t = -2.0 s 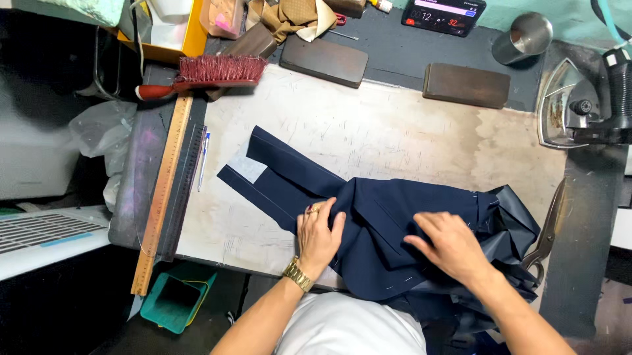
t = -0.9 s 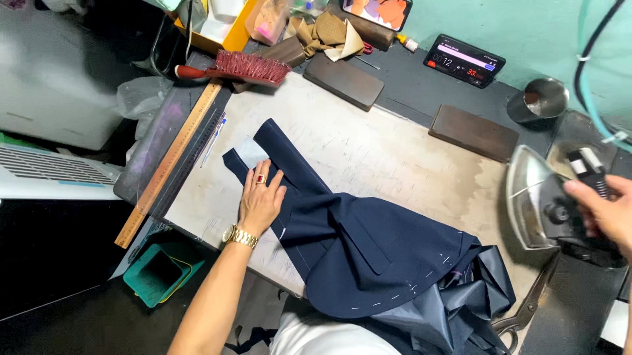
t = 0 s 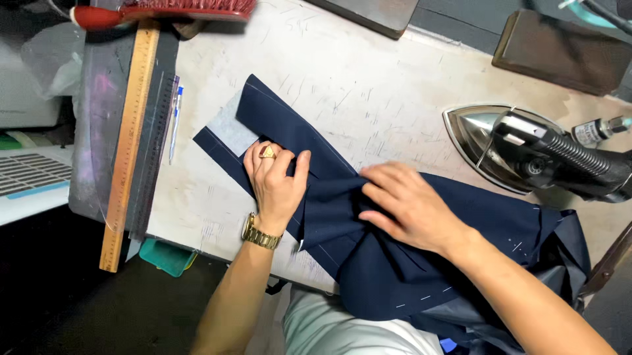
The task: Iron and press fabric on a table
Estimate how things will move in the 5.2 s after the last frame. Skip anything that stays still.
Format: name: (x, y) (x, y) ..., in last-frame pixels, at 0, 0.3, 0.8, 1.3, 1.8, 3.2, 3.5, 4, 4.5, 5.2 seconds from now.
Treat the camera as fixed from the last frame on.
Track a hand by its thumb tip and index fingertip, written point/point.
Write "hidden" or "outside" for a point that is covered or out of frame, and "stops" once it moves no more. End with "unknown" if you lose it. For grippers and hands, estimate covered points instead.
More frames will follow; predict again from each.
navy blue garment: (385, 247) (387, 249) (384, 242) (382, 234) (379, 240) (370, 228) (371, 225) (363, 231) (364, 248) (367, 233)
left hand: (308, 152)/(293, 163) (322, 165)/(322, 154) (349, 202)/(340, 181) (350, 186)/(354, 173) (348, 177)/(346, 151) (354, 182)/(355, 154) (350, 200)/(343, 187) (358, 197)/(364, 190) (350, 176)/(353, 162) (348, 171)/(351, 159)
right hand: (360, 212)/(361, 188) (358, 210)/(353, 201) (387, 203)/(397, 183) (413, 202)/(429, 184) (359, 198)/(359, 188) (366, 193)/(362, 189) (373, 183)/(368, 179) (370, 189)/(364, 176) (382, 187)/(382, 171) (369, 168)/(374, 159)

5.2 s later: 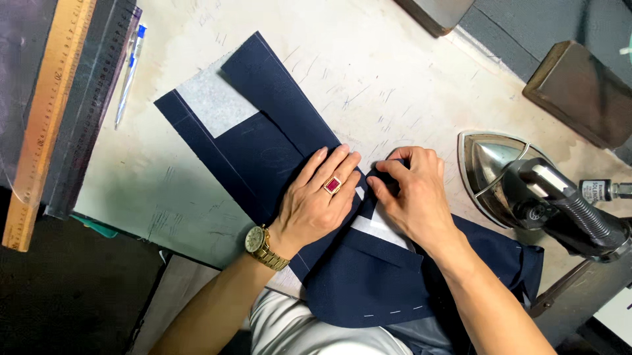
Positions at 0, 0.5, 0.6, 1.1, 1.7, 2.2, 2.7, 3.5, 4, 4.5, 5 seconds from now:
navy blue garment: (360, 256) (369, 254) (370, 254) (370, 253) (369, 251) (368, 252) (365, 247) (362, 242) stops
left hand: (354, 186)/(359, 172) (348, 188)/(364, 168) (350, 186)/(365, 168) (352, 193)/(367, 176) (347, 186)/(362, 160) (340, 176)/(358, 153) (339, 175)/(359, 152) (361, 162)/(350, 150) (351, 157)/(351, 150) (347, 176)/(359, 165) (345, 175)/(358, 164)

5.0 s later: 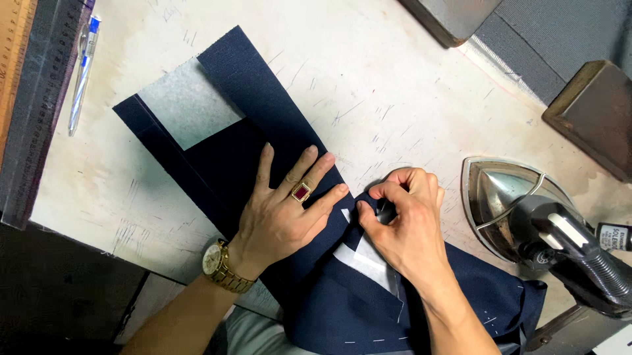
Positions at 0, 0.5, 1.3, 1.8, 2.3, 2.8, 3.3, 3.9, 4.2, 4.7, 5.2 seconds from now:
navy blue garment: (341, 278) (341, 279) (345, 309) (339, 281) (335, 274) (332, 277) (344, 277) (342, 277) (354, 276) (353, 277) (348, 274)
steam iron with black handle: (541, 229) (541, 229) (541, 229) (541, 229) (541, 229) (541, 229) (541, 229) (541, 229) (532, 225) (459, 168) (425, 157)
left hand: (331, 198)/(346, 188) (331, 201)/(346, 188) (329, 201)/(342, 191) (323, 189)/(334, 177) (326, 191)/(337, 169) (335, 185)/(335, 171) (340, 189)/(336, 170) (344, 204)/(334, 170) (346, 208)/(330, 171) (348, 207)/(325, 157) (348, 210)/(313, 152)
right hand: (358, 206)/(368, 197) (354, 200)/(368, 196) (333, 279)/(354, 260) (337, 236)/(345, 223) (335, 237)/(348, 225) (337, 254)/(338, 236) (374, 237)/(355, 225) (375, 247)/(355, 223) (524, 254)/(593, 227) (438, 220)/(470, 180) (378, 248)/(400, 186)

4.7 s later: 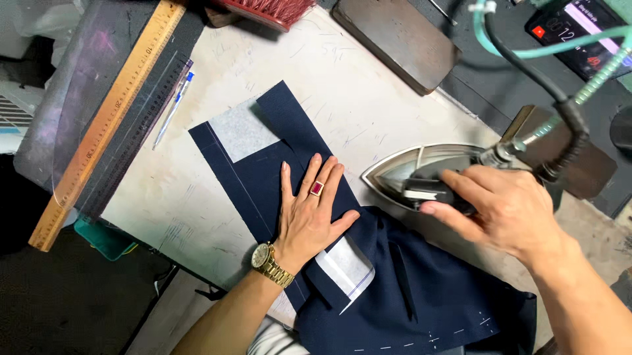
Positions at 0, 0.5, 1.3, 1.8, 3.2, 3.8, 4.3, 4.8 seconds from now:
navy blue garment: (363, 264) (360, 262) (357, 258) (352, 255) (330, 234) (332, 229) (330, 225) (332, 220)
steam iron with black handle: (444, 183) (416, 171) (411, 169) (412, 170) (390, 164) stops
left hand: (358, 210)/(341, 165) (358, 212)/(332, 161) (362, 212)/(332, 161) (323, 176)/(338, 150) (291, 90)/(283, 89) (283, 84)/(278, 86) (284, 82)/(279, 84) (262, 85)/(266, 70)
right hand: (426, 207)/(447, 177) (383, 221)/(396, 180) (369, 212)/(399, 180) (368, 212)/(402, 183) (334, 187)/(375, 176) (332, 188)/(372, 174) (340, 197)/(375, 179) (339, 196)/(376, 180)

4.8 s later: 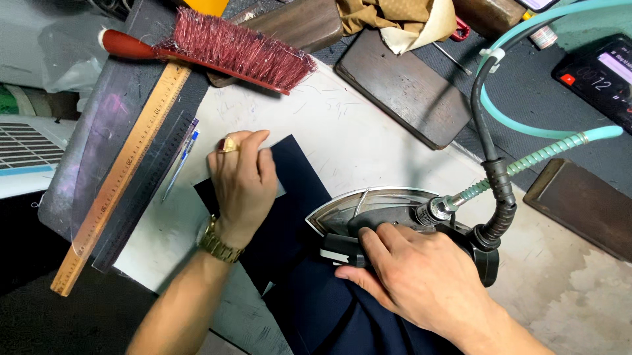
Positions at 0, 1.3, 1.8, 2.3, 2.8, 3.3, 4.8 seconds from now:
navy blue garment: (331, 296) (330, 297) (327, 296) (321, 310) outside stops
steam iron with black handle: (398, 230) (399, 230) (397, 234) (390, 238) (335, 209) (338, 202) (331, 189)
dark rectangular pressing weight: (403, 89) (403, 89) (403, 89) (403, 89) (403, 89) (421, 109) (229, 186)
left hand: (263, 147)/(267, 132) (306, 207)/(325, 184) (296, 192)/(314, 168) (294, 188)/(298, 151) (251, 149)/(271, 124) (384, 121)/(413, 73) (244, 213)/(221, 179)
right hand: (338, 274)/(379, 254) (338, 276)/(378, 254) (356, 287)/(372, 248) (403, 293)/(390, 260) (287, 198)/(327, 190) (280, 188)/(319, 186) (287, 156)/(329, 166)

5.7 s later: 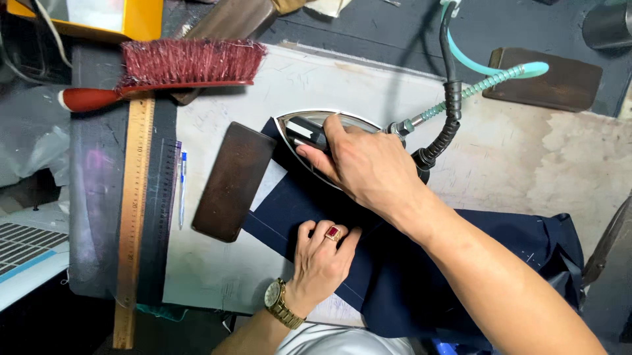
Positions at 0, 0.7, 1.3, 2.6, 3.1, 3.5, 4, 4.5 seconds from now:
navy blue garment: (405, 266) (397, 267) (375, 259) (396, 263) (418, 274) (406, 259) stops
steam iron with black handle: (348, 153) (360, 161) (326, 139) (425, 130) (431, 133) (431, 133) (424, 130) (355, 172)
dark rectangular pressing weight: (233, 181) (233, 181) (229, 186) (254, 135) stops
left hand: (350, 233)/(359, 229) (353, 238)/(344, 229) (253, 207)/(224, 190) (356, 239)/(354, 237) (387, 233)/(389, 229) (388, 228)/(369, 209) (386, 228)/(370, 212) (388, 232)/(372, 216)
right hand: (302, 152)/(340, 142) (319, 171)/(355, 154) (281, 145)/(309, 125) (394, 136)/(433, 121) (386, 229)/(375, 222) (389, 220)/(385, 217) (423, 140)/(434, 99) (338, 231)/(355, 188)

